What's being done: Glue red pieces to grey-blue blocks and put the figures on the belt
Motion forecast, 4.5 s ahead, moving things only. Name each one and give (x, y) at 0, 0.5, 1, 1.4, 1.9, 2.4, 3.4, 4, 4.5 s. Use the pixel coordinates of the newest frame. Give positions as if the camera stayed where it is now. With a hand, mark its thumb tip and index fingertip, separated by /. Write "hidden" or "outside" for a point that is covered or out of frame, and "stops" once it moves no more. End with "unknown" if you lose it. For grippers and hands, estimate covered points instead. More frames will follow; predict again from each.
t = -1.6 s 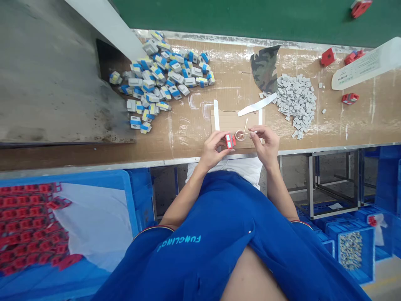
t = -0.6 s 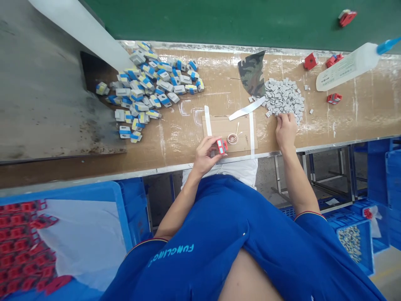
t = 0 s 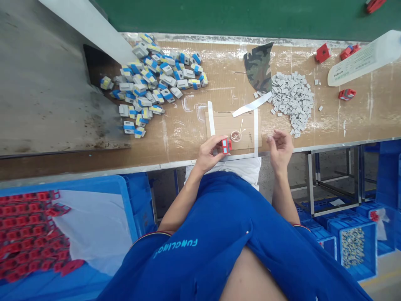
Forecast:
small grey plastic tile: (271, 136) (235, 149) (232, 149) (229, 145) (229, 149) (231, 155) hidden hidden hidden
left hand: (229, 154)/(228, 138) (228, 153)/(230, 140) (229, 154)/(230, 140) (228, 154)/(226, 139) (228, 157)/(228, 142) stops
right hand: (269, 136)/(271, 133) (234, 148)/(235, 145) (231, 147)/(233, 150) (227, 144)/(229, 148) (226, 147)/(228, 153) (230, 153)/(233, 157) (227, 155)/(232, 161) (226, 154)/(230, 159) (227, 154)/(228, 158)

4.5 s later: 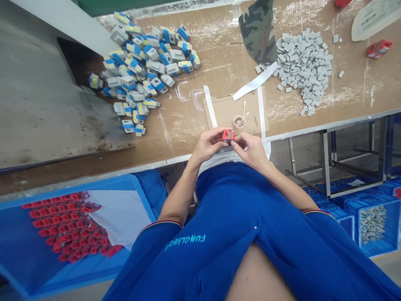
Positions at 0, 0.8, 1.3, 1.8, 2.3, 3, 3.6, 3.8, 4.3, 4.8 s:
left hand: (230, 146)/(232, 131) (228, 147)/(231, 132) (230, 147)/(232, 132) (226, 146)/(229, 131) (219, 141)/(228, 128) (226, 144)/(228, 129) stops
right hand: (231, 143)/(234, 146) (230, 145)/(234, 149) (231, 144)/(236, 146) (230, 143)/(231, 146) (228, 144)/(223, 143) (228, 142)/(230, 144) (228, 142)/(232, 146) (229, 140)/(231, 144) (230, 142)/(232, 144) (230, 143)/(236, 147)

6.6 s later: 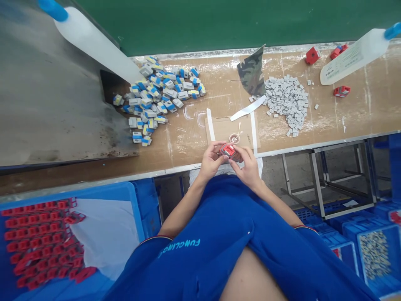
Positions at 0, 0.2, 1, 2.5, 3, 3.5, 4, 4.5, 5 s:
thin glue applicator stick: hidden hidden (239, 134) (239, 138) (241, 138) (233, 146) stops
right hand: (229, 159)/(229, 146) (233, 159)/(230, 146) (238, 133)/(236, 134) (241, 135)/(241, 140) (247, 133)/(247, 136) (235, 144)/(235, 146) (233, 145)/(233, 148) (230, 148)/(230, 151) (233, 149)/(233, 153)

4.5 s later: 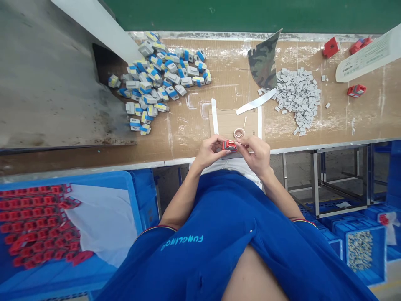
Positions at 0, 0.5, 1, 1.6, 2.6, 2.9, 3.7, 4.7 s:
red plastic toy piece with windows: (229, 145) (230, 145) (229, 146) (229, 146) (226, 145) (224, 143) (218, 144) (206, 140)
thin glue applicator stick: (237, 144) (239, 144) (239, 146) (238, 147) (243, 133) (247, 130) hidden hidden
left hand: (232, 154)/(228, 145) (232, 153)/(229, 145) (232, 155)/(229, 146) (231, 155)/(229, 146) (228, 152)/(225, 143) (225, 149)/(222, 140) (219, 149)/(218, 139) (197, 142)/(207, 132)
right hand: (236, 144)/(235, 147) (239, 145)/(238, 149) (239, 147)/(239, 151) (237, 149)/(237, 152) (245, 133)/(243, 132) (255, 129)/(250, 130) (254, 127)/(252, 117) (207, 84)/(198, 75)

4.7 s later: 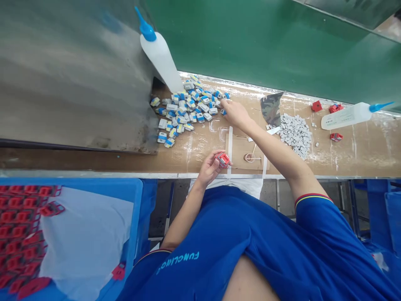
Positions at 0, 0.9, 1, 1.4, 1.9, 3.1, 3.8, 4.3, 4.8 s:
red plastic toy piece with windows: (224, 160) (235, 158) (235, 159) (240, 163) (247, 163) (264, 165) (265, 168) (269, 173) (270, 174)
grey-blue block with yellow stripe: (223, 101) (260, 150) (262, 150) (266, 159) (261, 160) (268, 154) (268, 157) (272, 159) (273, 160)
left hand: (219, 161)/(224, 153) (233, 163)/(235, 151) (234, 163)/(235, 151) (237, 163)/(242, 155) (247, 163)/(249, 155) (265, 175)/(267, 145) (267, 179)/(266, 150) (265, 181)/(267, 151) (267, 183)/(270, 153)
right hand: (227, 116)/(221, 108) (263, 154)/(253, 140) (264, 156)/(255, 141) (265, 167)/(263, 153) (255, 172)/(261, 153) (257, 172)/(273, 147) (268, 178)/(277, 150) (268, 180)/(289, 152) (272, 184)/(282, 151)

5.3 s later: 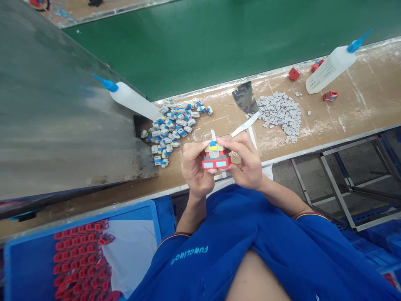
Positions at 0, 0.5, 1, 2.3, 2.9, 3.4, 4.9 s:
red plastic toy piece with windows: (216, 162) (217, 162) (216, 161) (213, 162) (218, 159) (217, 153) (212, 163)
right hand: (222, 171)/(214, 140) (224, 170)/(216, 138) (223, 168)/(214, 138) (221, 168)/(212, 139) (225, 164)/(216, 136) (220, 159)/(214, 134) (216, 170)/(209, 144)

